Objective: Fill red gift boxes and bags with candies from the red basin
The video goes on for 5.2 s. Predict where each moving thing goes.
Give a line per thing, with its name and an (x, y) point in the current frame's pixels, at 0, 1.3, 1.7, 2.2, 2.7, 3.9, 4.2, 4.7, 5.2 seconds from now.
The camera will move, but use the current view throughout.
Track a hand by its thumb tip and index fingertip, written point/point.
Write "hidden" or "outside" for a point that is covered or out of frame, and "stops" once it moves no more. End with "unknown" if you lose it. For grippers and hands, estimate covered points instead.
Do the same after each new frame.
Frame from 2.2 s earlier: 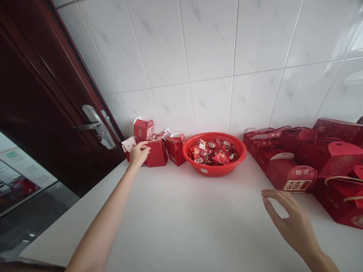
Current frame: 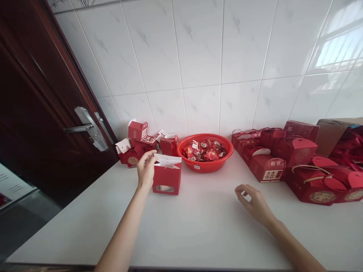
red gift bag with window: (167, 176) (208, 185) (203, 181) (200, 181) (206, 184) stops
left hand: (157, 156)/(157, 152) (199, 177)/(202, 178) (195, 169)/(196, 168) (199, 148)/(200, 149) (201, 154)/(200, 153) (213, 161)/(220, 160) (206, 152)/(212, 148) (206, 163)/(210, 162) (205, 162)/(211, 163)
right hand: (238, 191)/(236, 195) (213, 193)/(212, 176) (212, 198)/(209, 178) (208, 199)/(208, 173) (219, 176)/(214, 174) (223, 169)/(227, 176) (223, 169)/(227, 176) (221, 170)/(227, 178) (224, 168)/(228, 175)

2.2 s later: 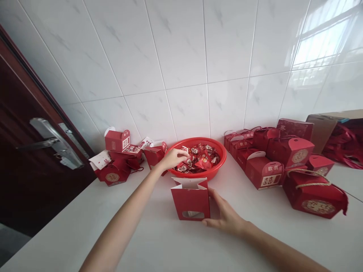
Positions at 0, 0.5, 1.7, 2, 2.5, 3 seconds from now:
red gift bag with window: (191, 200) (198, 206) stops
left hand: (188, 157)/(190, 159) (192, 162)/(192, 161) (206, 170)/(214, 168) (198, 160)/(204, 154) (199, 173)/(203, 171) (197, 172)/(205, 172)
right hand: (202, 223)/(201, 187) (214, 191)/(207, 187) (217, 183)/(223, 190) (217, 183)/(223, 190) (215, 185)/(223, 192) (219, 182)/(224, 189)

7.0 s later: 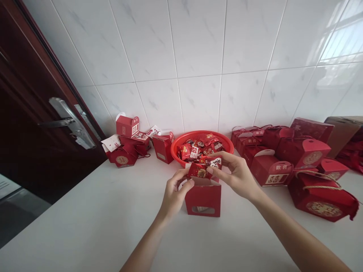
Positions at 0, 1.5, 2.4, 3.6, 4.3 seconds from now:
red gift bag with window: (203, 197) (205, 196) (204, 197) (203, 198) (205, 213)
handful of red wrapped candies: (204, 169) (207, 171) (205, 213) (203, 212) (205, 230)
left hand: (195, 179)/(197, 170) (195, 181)/(196, 169) (192, 178)/(185, 162) (190, 184)/(192, 176) (193, 182)/(191, 193)
right hand: (207, 167)/(206, 161) (202, 174)/(202, 169) (208, 190)/(200, 166) (210, 181)/(207, 182) (210, 180)/(207, 186)

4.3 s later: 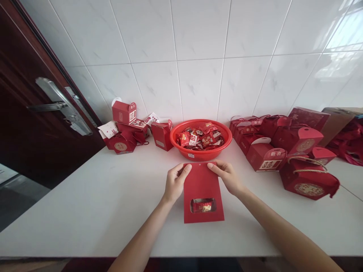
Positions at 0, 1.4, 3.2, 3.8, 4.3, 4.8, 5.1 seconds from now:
red gift bag with window: (202, 193) (218, 179) hidden hidden hidden hidden hidden
red gift bag with window: (162, 134) (162, 134) (162, 134) (162, 134) (160, 135) (174, 143) (204, 179)
handful of red wrapped candies: (203, 206) (217, 193) hidden hidden hidden hidden hidden
left hand: (192, 165)/(189, 175) (205, 177)/(203, 170) (204, 185)/(209, 187) (157, 123)/(160, 118) (155, 122)/(154, 122) (166, 124)/(163, 130) (203, 166)/(199, 174)
right hand: (208, 163)/(205, 169) (223, 158)/(220, 163) (242, 174)/(239, 173) (210, 192)/(204, 196) (209, 191)/(205, 196) (209, 187)/(208, 169) (207, 190)/(209, 165)

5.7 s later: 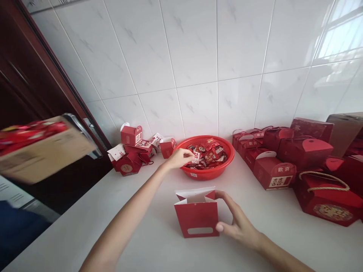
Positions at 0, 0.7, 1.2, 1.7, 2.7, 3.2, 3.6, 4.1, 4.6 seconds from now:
handful of red and white wrapped candies: hidden hidden hidden (201, 153) (215, 149) stops
left hand: (196, 159)/(195, 162) (198, 174)/(199, 169) (195, 165)/(195, 164) (200, 154)/(200, 152) (187, 147)/(189, 146) (186, 148)/(189, 152) (193, 154)/(189, 156) (186, 148)/(185, 144) (194, 162)/(195, 159)
right hand: (215, 225)/(209, 196) (217, 211)/(214, 192) (223, 193)/(219, 185) (205, 155)/(208, 153) (215, 142)/(216, 144) (214, 140)/(214, 143) stops

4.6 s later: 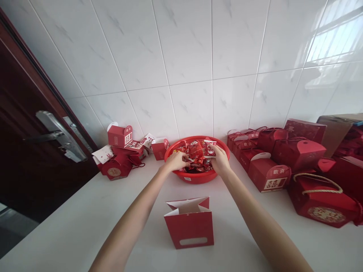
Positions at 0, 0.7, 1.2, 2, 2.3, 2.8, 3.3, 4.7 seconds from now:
left hand: (188, 165)/(189, 162) (198, 164)/(198, 160) (201, 145)/(202, 146) (189, 132)/(193, 145) (198, 138)/(202, 144) (196, 147)/(198, 142) (202, 150)/(199, 140) (187, 167)/(189, 168)
right hand: (208, 143)/(207, 146) (208, 144)/(208, 146) (202, 145)/(205, 147) (200, 151)/(202, 152) (202, 150)/(203, 149) (204, 146)/(206, 146) (202, 145)/(204, 149) (205, 145)/(207, 145)

